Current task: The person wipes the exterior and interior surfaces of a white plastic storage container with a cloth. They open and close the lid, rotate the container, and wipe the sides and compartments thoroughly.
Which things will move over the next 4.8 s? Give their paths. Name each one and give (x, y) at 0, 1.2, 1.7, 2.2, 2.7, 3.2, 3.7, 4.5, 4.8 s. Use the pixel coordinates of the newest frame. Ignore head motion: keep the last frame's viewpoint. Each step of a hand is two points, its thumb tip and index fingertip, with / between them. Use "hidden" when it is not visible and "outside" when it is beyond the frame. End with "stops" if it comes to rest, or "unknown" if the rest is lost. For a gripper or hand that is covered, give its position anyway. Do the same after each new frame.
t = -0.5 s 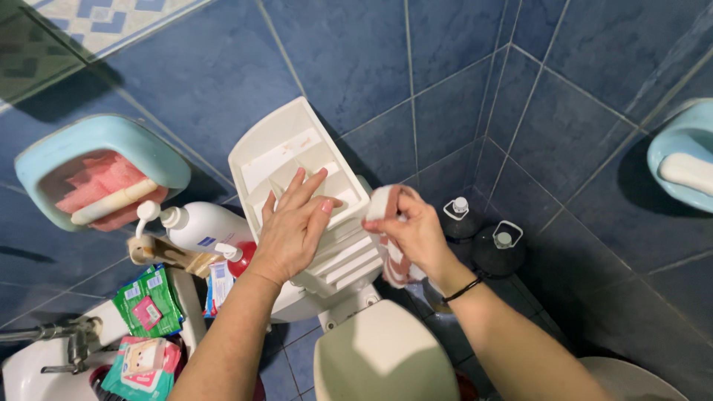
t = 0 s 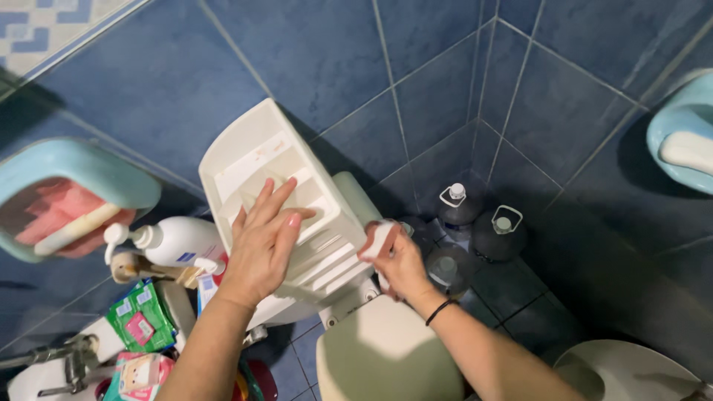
white plastic drawer organizer: (284, 203) (287, 183) (276, 182) (274, 180) (270, 183) (286, 200) (265, 208) (268, 215) (275, 215)
brown and white striped cloth: (381, 250) (348, 203) (350, 199) (341, 164) (383, 246) (392, 255) (388, 246) (370, 162) (373, 192)
left hand: (296, 219)/(314, 214) (294, 221)/(310, 213) (295, 224)/(290, 188) (296, 221)/(265, 172) (288, 220)/(258, 177) (237, 238)/(250, 239) (281, 234)/(255, 211) (326, 258)/(296, 251) (325, 261)/(294, 252)
right hand: (365, 258)/(372, 236) (335, 194)/(325, 188) (340, 193)/(329, 180) (308, 134)/(309, 137) (357, 226)/(349, 217) (369, 231)/(368, 232) (379, 197)/(368, 186) (322, 189)/(310, 168) (324, 175)/(310, 165)

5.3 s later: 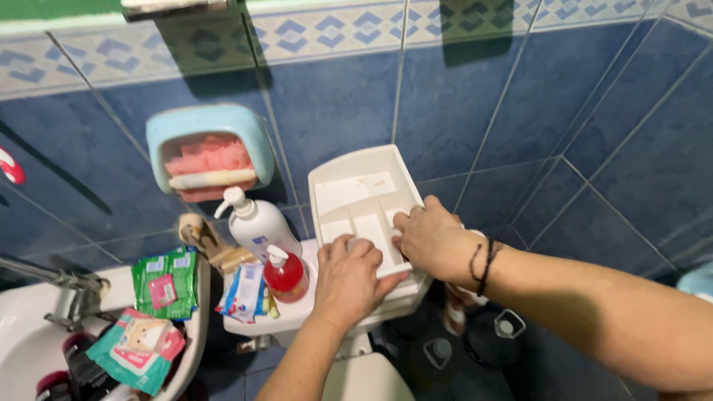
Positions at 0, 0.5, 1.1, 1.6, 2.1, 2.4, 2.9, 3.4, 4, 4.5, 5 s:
brown and white striped cloth: (462, 290) (458, 288) (484, 270) (504, 244) (485, 327) (472, 308) (494, 302) (478, 294) (487, 309) (454, 280) (454, 241)
left hand: (404, 278)/(378, 262) (406, 284)/(378, 267) (402, 293)/(380, 275) (406, 293)/(382, 275) (406, 291)/(383, 272) (409, 291)/(383, 274) (413, 291)/(381, 254) (412, 291)/(379, 248) (410, 290)/(378, 249) (402, 287)/(364, 233) (397, 288)/(352, 235)
right hand: (405, 250)/(408, 245) (424, 251)/(409, 255) (489, 221)/(470, 211) (443, 266)/(440, 256) (453, 284)/(436, 284) (449, 276)/(418, 269) (473, 285)/(432, 260) (442, 276)/(431, 262) (451, 281)/(429, 272) (459, 246)/(415, 223) (396, 253)/(379, 213)

